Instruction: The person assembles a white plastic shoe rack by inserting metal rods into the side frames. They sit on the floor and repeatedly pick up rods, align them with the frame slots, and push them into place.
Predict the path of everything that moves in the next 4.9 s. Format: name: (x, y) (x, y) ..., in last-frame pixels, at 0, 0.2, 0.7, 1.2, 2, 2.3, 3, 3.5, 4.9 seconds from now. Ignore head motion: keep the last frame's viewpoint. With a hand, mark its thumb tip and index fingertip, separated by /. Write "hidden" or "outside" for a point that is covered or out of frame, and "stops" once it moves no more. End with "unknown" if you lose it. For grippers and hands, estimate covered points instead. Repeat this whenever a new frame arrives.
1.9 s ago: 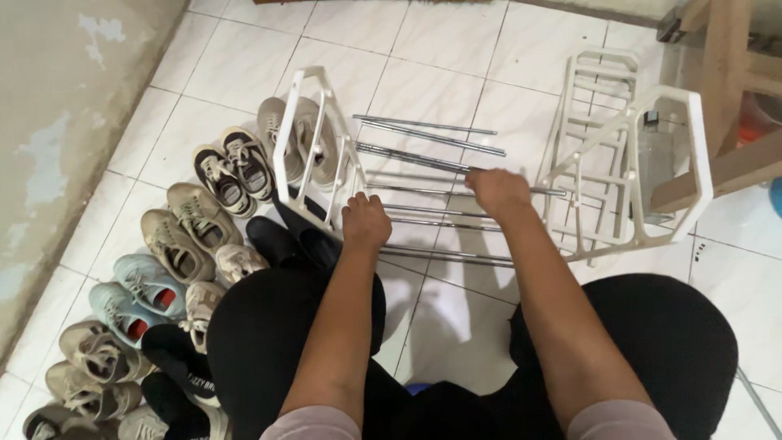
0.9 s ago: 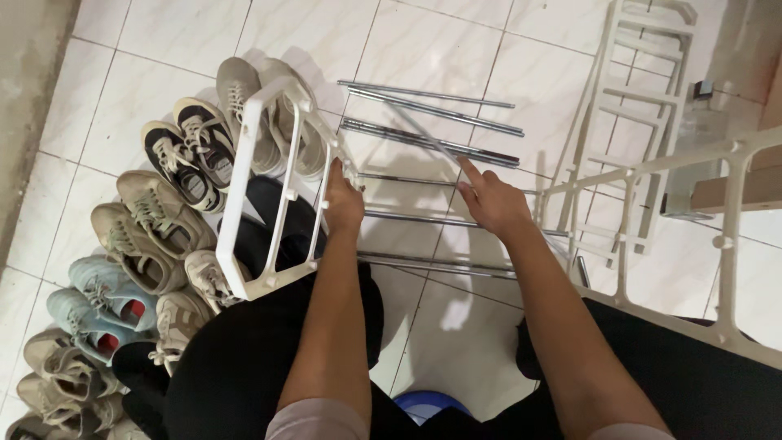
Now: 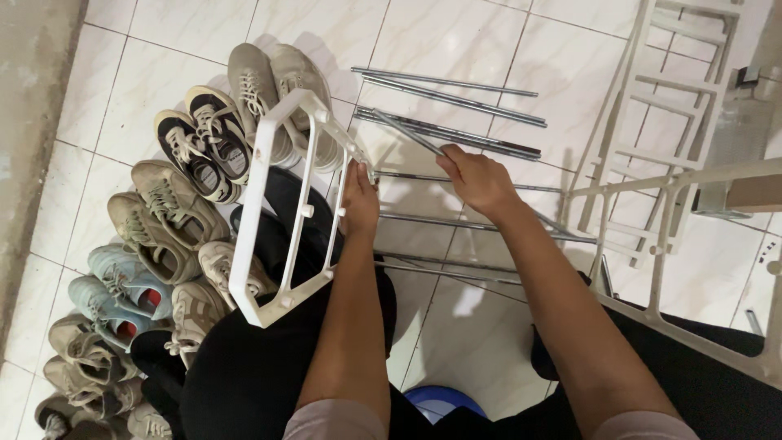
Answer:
white plastic shoe rack with metal rods: (458, 224) (454, 223) (452, 221) (444, 218) (447, 216) (448, 218) (440, 215) (440, 212) (479, 231)
chrome metal rod: (474, 174) (470, 161) (500, 194) (492, 192) (488, 171) (488, 179) (478, 182) (471, 180) (485, 197)
left hand: (362, 166)/(356, 158) (359, 164)/(356, 156) (354, 163)/(353, 160) (354, 160)/(355, 158) (360, 167)/(355, 158) (366, 172)/(358, 163) (363, 173)/(355, 156) (368, 170)/(365, 159) (416, 206)/(408, 192)
right hand: (445, 160)/(446, 151) (438, 145)/(437, 125) (415, 163)/(421, 161) (412, 174)/(408, 168) (415, 166)/(412, 167) (407, 166)/(409, 174) (396, 169)/(400, 167) (392, 166)/(396, 162) (543, 208)/(556, 206)

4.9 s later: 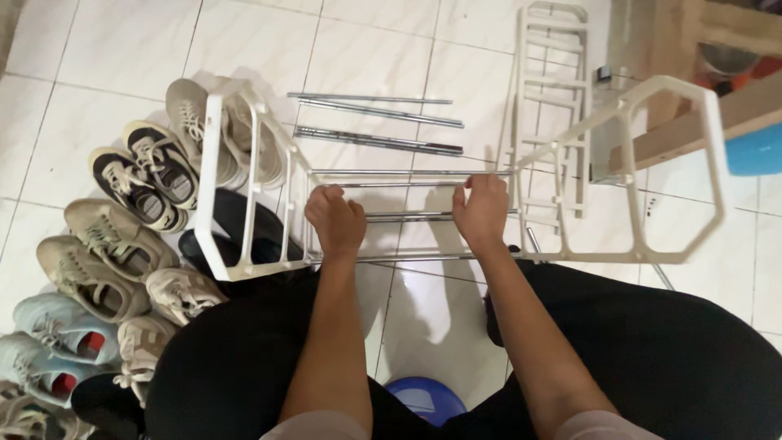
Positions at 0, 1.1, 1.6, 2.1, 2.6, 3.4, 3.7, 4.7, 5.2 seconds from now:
white plastic shoe rack with metal rods: (409, 216) (401, 224) (400, 228) (400, 225) (400, 225) (394, 223) (394, 222) (388, 225) (378, 225)
chrome metal rod: (409, 185) (411, 175) (410, 175) (409, 175) (409, 177) (405, 172) stops
left hand: (349, 202)/(340, 189) (472, 194)/(488, 170) (464, 189)/(478, 174) (467, 189)/(480, 175) (467, 190)/(481, 176) (478, 180)/(477, 180) (482, 179)/(478, 180) (456, 207)/(455, 204) (438, 215)/(434, 203)
right hand: (460, 188)/(470, 184) (518, 186)/(521, 171) (519, 190)/(520, 177) (519, 188)/(518, 175) (518, 187)/(517, 175) (511, 186)/(508, 174) (510, 188)/(506, 176) (458, 241)/(465, 234) (516, 229)/(520, 233)

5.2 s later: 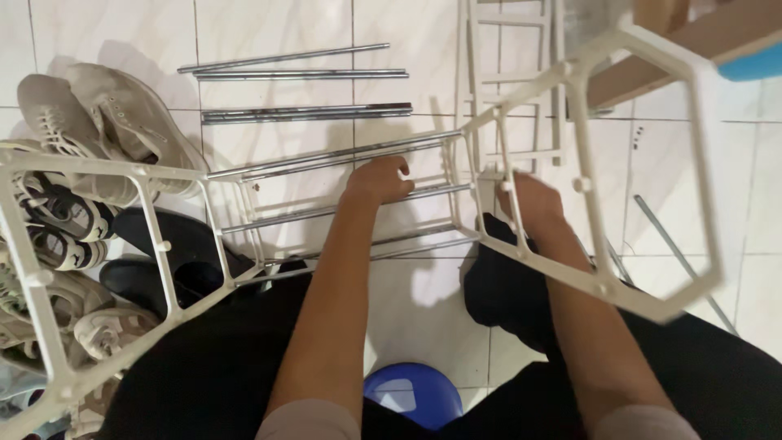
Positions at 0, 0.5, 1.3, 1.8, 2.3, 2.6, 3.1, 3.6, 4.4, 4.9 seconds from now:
white plastic shoe rack with metal rods: (342, 209) (347, 232) (350, 247) (344, 249) (341, 230) (349, 205) (353, 204) (365, 204) (362, 219) (348, 226)
chrome metal rod: (335, 154) (335, 154) (335, 154) (335, 154) (335, 154) (335, 154) (335, 154) (335, 154) (360, 169) (343, 171)
left hand: (407, 187)/(403, 171) (420, 153)/(420, 144) (424, 159)/(425, 161) (422, 162)/(420, 165) (412, 156)/(413, 151) (411, 167)/(409, 165) (392, 215)/(382, 199) (375, 225)/(365, 205) (317, 168)/(291, 150) (280, 138)/(272, 126)
right hand: (500, 189)/(507, 191) (455, 155)/(450, 142) (457, 155)/(450, 146) (457, 154)/(448, 147) (449, 149)/(447, 135) (478, 161)/(481, 152) (488, 228)/(498, 227) (407, 293)/(422, 284) (380, 159)/(384, 147) (364, 116)/(367, 116)

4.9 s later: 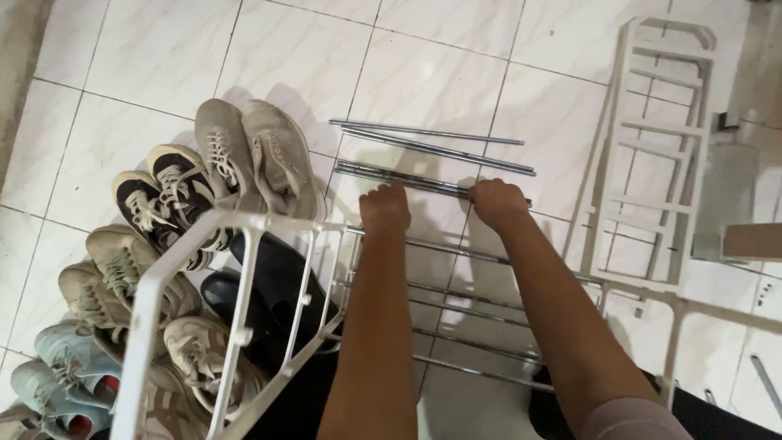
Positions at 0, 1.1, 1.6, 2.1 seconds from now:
chrome metal rod: (434, 186) (439, 185) (467, 195) (513, 166)
left hand: (397, 202)/(392, 189) (407, 199)/(403, 193) (435, 218)/(430, 204) (431, 306)/(422, 291)
right hand: (477, 202)/(478, 202) (474, 195)/(480, 189) (489, 207)/(497, 204) (534, 208)/(516, 193)

